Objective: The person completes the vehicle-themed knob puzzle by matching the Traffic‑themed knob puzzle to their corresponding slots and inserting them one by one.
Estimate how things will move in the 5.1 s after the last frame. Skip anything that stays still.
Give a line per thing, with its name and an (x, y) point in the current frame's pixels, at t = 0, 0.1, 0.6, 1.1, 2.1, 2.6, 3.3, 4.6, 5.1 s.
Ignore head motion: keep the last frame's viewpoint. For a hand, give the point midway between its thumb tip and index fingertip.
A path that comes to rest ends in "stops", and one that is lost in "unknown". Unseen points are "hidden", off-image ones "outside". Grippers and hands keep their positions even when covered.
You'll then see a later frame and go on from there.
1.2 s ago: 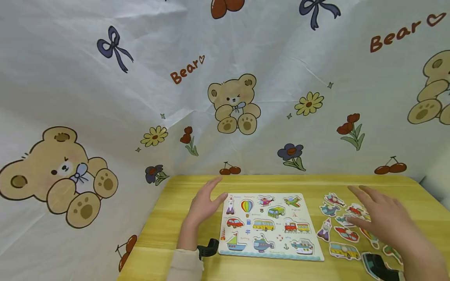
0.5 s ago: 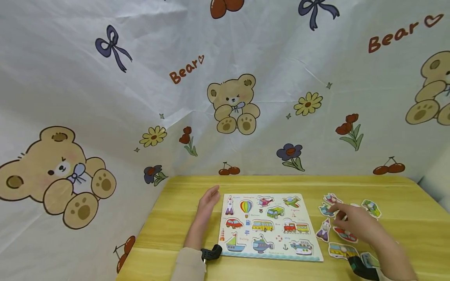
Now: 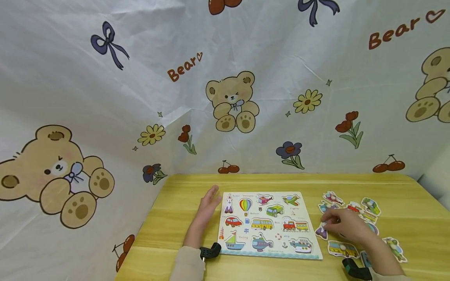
white and purple rocket puzzle piece: (323, 229) (323, 229) (323, 229) (323, 229) (325, 229) (325, 218) (297, 208) (237, 207) (231, 206)
left hand: (221, 191) (221, 193) (229, 203) (228, 209) unknown
right hand: (326, 227) (327, 227) (327, 227) (327, 227) (327, 227) (327, 219) (301, 209) (240, 207) (234, 205)

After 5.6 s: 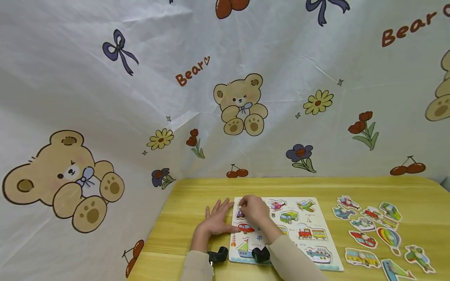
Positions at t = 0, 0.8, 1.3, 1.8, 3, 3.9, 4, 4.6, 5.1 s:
right hand: (244, 209) (243, 210) (243, 211) (259, 196) (344, 189) (348, 204) (347, 205) (346, 210) (346, 211)

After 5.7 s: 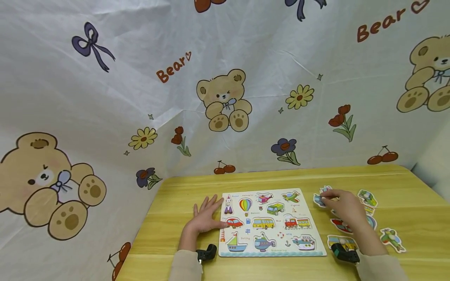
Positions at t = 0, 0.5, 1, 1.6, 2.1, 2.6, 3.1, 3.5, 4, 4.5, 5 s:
blue submarine puzzle piece: (322, 201) (306, 202) (284, 216) (267, 239) (263, 243) stops
right hand: (326, 199) (309, 203) (287, 217) (269, 238) (265, 243) (264, 243) (264, 244) (264, 244) (265, 237) (290, 208) (323, 189)

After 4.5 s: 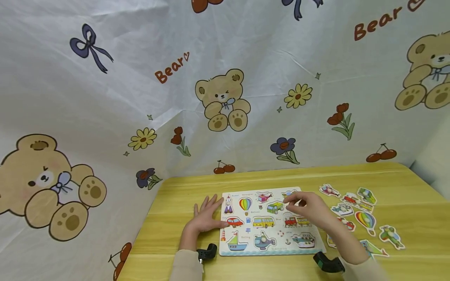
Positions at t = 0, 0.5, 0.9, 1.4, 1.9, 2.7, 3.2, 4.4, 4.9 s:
red train puzzle piece: (357, 203) (357, 203) (357, 203) (357, 203) (357, 202) (357, 202) (352, 198) (323, 202) (308, 210)
right hand: (289, 206) (323, 187) (349, 182) (362, 194) (361, 198) (362, 200) (357, 196) (327, 202) (312, 211)

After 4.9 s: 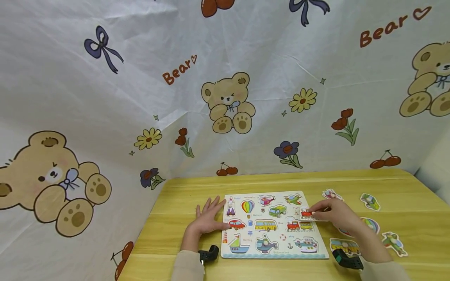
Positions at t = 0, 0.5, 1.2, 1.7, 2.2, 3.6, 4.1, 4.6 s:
red train puzzle piece: (311, 214) (301, 223) stops
right hand: (314, 215) (304, 223) (300, 226) (301, 227) (300, 227) (328, 210) (339, 208) (348, 210)

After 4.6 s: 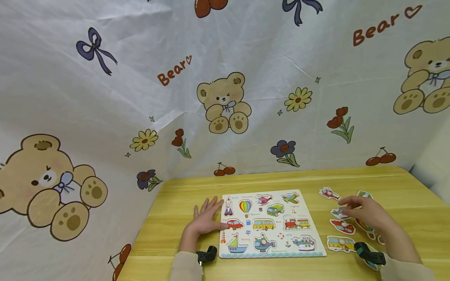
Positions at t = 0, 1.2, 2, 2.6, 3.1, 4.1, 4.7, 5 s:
white and blue ship puzzle piece: (341, 212) (340, 213) (324, 220) (309, 231) (304, 240) stops
right hand: (345, 208) (344, 212) (327, 220) (313, 231) (307, 239) (306, 245) stops

